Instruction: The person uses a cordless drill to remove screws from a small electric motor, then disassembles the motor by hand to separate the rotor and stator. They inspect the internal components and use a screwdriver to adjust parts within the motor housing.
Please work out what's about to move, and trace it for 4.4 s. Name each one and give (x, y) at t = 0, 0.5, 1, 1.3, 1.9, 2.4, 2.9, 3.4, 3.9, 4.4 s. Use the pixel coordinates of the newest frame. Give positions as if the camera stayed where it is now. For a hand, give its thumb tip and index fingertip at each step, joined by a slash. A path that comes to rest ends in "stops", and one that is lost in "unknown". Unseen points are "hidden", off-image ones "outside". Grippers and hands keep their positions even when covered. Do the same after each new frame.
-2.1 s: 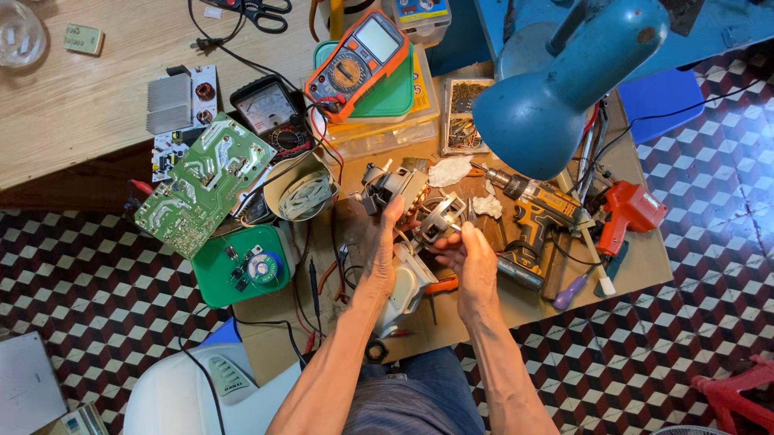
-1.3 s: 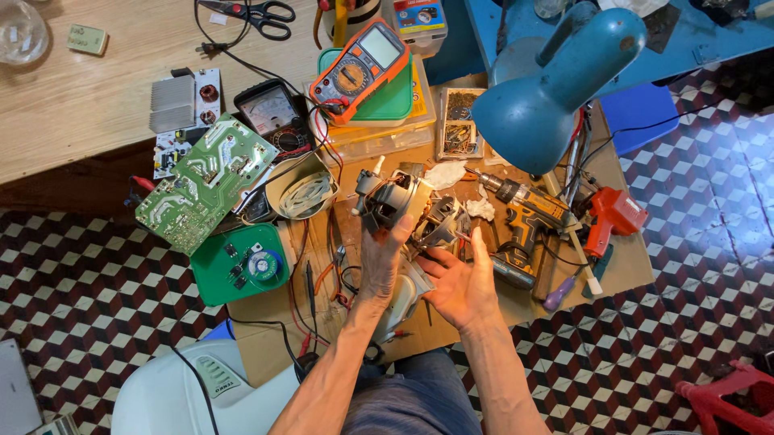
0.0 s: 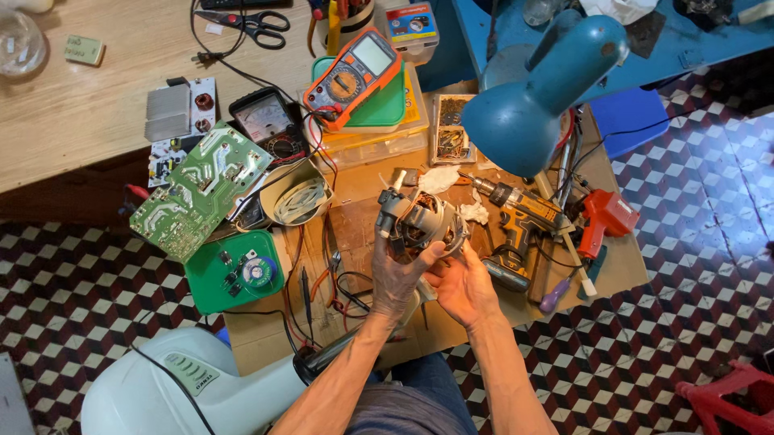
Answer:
electric fan motor with copper windings: (414, 220) (410, 216) (410, 218) (409, 227) (405, 219) (406, 208) (411, 208) (416, 201) (417, 204) (428, 207)
metal motor end cover: (450, 231) (442, 231) (449, 234) (447, 238) (439, 228) (440, 217) (443, 219) (449, 218) (448, 220) (446, 224)
pale blue pedestal fan stand: (252, 394) (252, 394) (277, 386) (276, 391) (297, 388) (275, 371) stops
left hand: (440, 250)/(408, 216) (431, 243)/(395, 214) (430, 247)/(395, 218) (439, 254)/(390, 220) (432, 244)/(388, 213) (433, 231)/(398, 201) (434, 233)/(404, 202) (442, 226)/(417, 201) (441, 229)/(411, 200) (448, 233)/(420, 202)
right hand: (465, 239)/(434, 235) (469, 239)/(419, 244) (431, 284)/(416, 266) (425, 270)/(408, 255) (412, 257)/(396, 273) (426, 241)/(460, 191) (421, 240)/(447, 193) (431, 244)/(450, 191) (431, 237)/(455, 193) (430, 244)/(451, 194)

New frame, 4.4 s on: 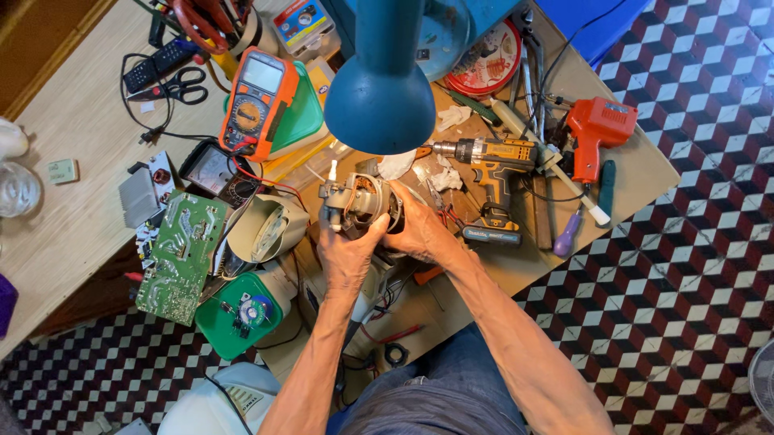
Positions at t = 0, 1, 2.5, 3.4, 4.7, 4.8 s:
electric fan motor with copper windings: (357, 203) (354, 214) (353, 234) (134, 352) outside outside
metal motor end cover: (392, 210) (399, 218) (395, 253) (211, 366) outside outside
pale blue pedestal fan stand: (248, 399) outside outside outside outside outside
left hand: (384, 222)/(349, 200) (386, 230)/(347, 204) (382, 265)/(379, 239) (164, 398)/(194, 336) outside outside
right hand: (380, 236)/(388, 178) (403, 255)/(409, 209) (402, 328)/(405, 320) (292, 422)/(292, 400) outside outside

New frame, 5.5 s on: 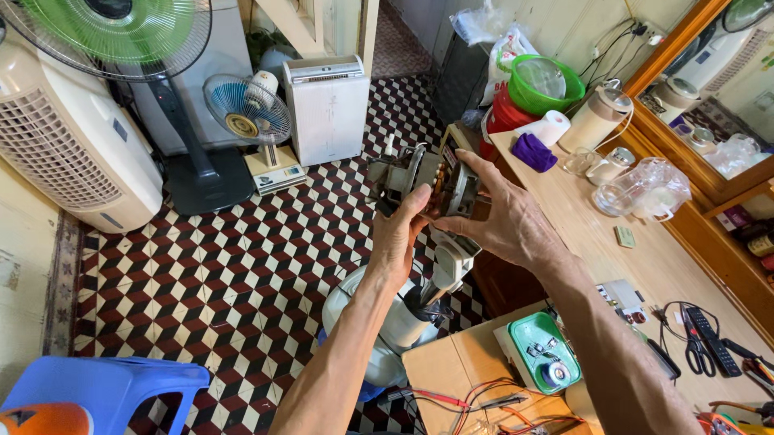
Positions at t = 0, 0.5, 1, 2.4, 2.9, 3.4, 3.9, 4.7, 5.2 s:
electric fan motor with copper windings: (408, 178) (407, 176) (414, 185) (416, 185) (409, 182) (397, 190) (391, 198) (430, 172) (452, 171)
metal motor end cover: (460, 187) (461, 185) (460, 206) (464, 210) (461, 200) (459, 193) (451, 184) (487, 177) (509, 192)
pale blue pedestal fan stand: (404, 323) (407, 325) (404, 333) (401, 332) (406, 326) (421, 324) (434, 335) (439, 329) (430, 323)
left hand: (423, 199)/(429, 195) (423, 197)/(431, 196) (419, 198)/(436, 193) (420, 195)/(435, 193) (414, 199)/(434, 197) (413, 207)/(420, 196) (417, 210)/(410, 200) (447, 183)/(447, 187) (460, 188)/(461, 182)
right hand: (435, 233)/(459, 152) (439, 225)/(464, 154) (498, 167)/(461, 169) (501, 181)/(473, 182) (553, 224)/(510, 202) (450, 270)/(462, 227) (443, 268)/(456, 229) (417, 253)/(451, 246) (426, 265)/(443, 251)

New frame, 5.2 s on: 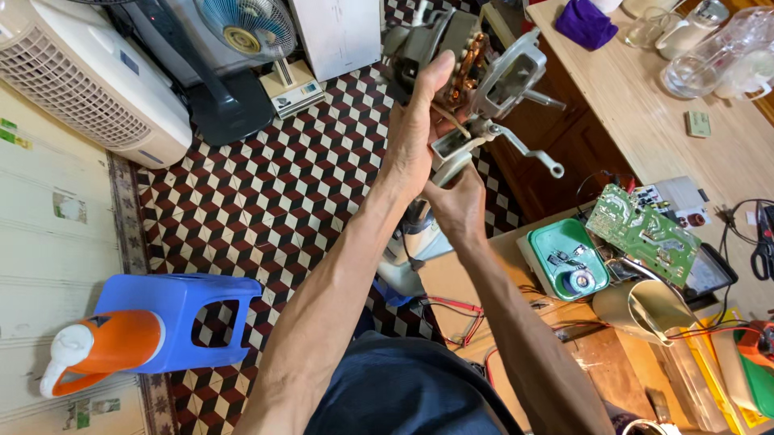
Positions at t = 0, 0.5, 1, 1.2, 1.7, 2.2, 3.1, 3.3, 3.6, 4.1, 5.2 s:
electric fan motor with copper windings: (435, 54) (448, 61) (455, 67) (448, 54) (446, 48) (455, 49) (451, 63) (446, 64) (433, 66) (416, 70) (405, 82)
metal motor end cover: (509, 77) (511, 95) (505, 103) (520, 84) (519, 91) (502, 103) (500, 118) (502, 118) (514, 108) (519, 106) (514, 92)
pale blue pedestal fan stand: (417, 239) (413, 236) (414, 238) (409, 233) (398, 223) (391, 222) (392, 225) (394, 220) (393, 206) (368, 193) (387, 199)
left hand: (439, 75)/(454, 71) (445, 69)/(468, 80) (447, 71)/(475, 82) (445, 63)/(475, 83) (449, 57)/(478, 67) (448, 56)/(480, 72) (444, 63)/(478, 84) (441, 62)/(475, 82) (429, 68)/(462, 83) (427, 81)/(441, 87) (427, 90)/(450, 99)
right hand: (416, 178)/(439, 161) (416, 181)/(439, 165) (575, 56)/(563, 58) (483, 73)/(550, 46) (479, 99)/(539, 37) (557, 49)/(522, 66) (556, 65)/(525, 79) (562, 58)/(530, 82) (580, 58)/(547, 56) (474, 146)/(541, 72) (485, 131)/(550, 86)

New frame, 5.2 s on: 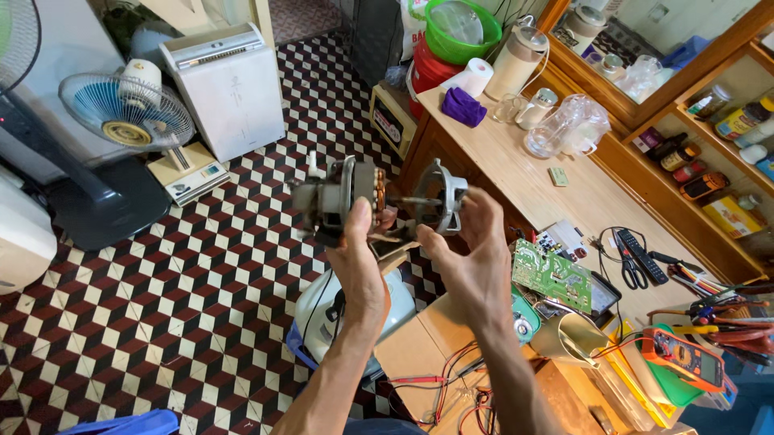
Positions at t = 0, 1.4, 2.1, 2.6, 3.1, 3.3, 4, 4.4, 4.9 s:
electric fan motor with copper windings: (341, 198) (345, 215) (339, 222) (347, 226) (342, 228) (338, 227) (336, 215) (343, 214) (342, 204)
metal motor end cover: (440, 198) (447, 203) (446, 198) (447, 194) (449, 196) (449, 199) (448, 200) (458, 206) (457, 201)
pale blue pedestal fan stand: (342, 314) (331, 315) (332, 316) (335, 317) (345, 324) (348, 326) (389, 325) (390, 330) (342, 327)
left hand: (365, 207)/(384, 206) (376, 230)/(367, 211) (374, 235)/(362, 216) (382, 242)/(350, 221) (376, 238)/(353, 220) (368, 234)/(365, 217) (352, 223)/(368, 210) (359, 224)/(371, 211) (364, 221)/(380, 218)
right hand: (423, 236)/(468, 190) (423, 226)/(453, 206) (426, 221)/(453, 210) (424, 219)/(449, 205) (428, 222)/(457, 210) (430, 223)/(459, 209) (425, 237)/(466, 189) (438, 237)/(492, 186) (418, 266)/(410, 244)

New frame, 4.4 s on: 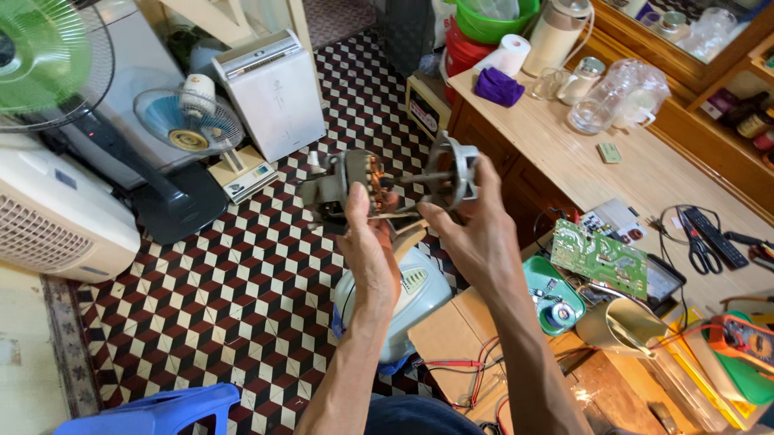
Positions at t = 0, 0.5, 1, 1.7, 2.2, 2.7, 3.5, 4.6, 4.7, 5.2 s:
electric fan motor with copper windings: (345, 188) (343, 178) (347, 183) (350, 181) (348, 181) (351, 188) (347, 188) (350, 189) (349, 188) (357, 199)
metal motor end cover: (451, 173) (453, 169) (450, 174) (442, 181) (438, 181) (429, 173) (437, 178) (451, 179) (449, 181) (460, 184)
pale blue pedestal fan stand: (393, 297) (347, 294) (330, 300) (317, 327) (315, 331) (314, 296) (310, 290) (352, 317) (355, 311) (363, 289)
left hand: (357, 195)/(374, 186) (361, 192)/(383, 192) (363, 191)/(388, 191) (364, 180)/(381, 176) (367, 183)/(381, 183) (374, 217)/(376, 187) (306, 217)/(361, 185) (292, 206)/(352, 185) (292, 209)/(351, 185) (316, 213)/(352, 194)
right hand: (433, 204)/(485, 151) (420, 236)/(411, 215) (413, 240)/(395, 211) (417, 234)/(398, 218) (417, 225)/(403, 212) (418, 226)/(409, 217) (400, 232)/(387, 213) (407, 238)/(393, 218) (407, 256)/(399, 235) (463, 191)/(487, 169)

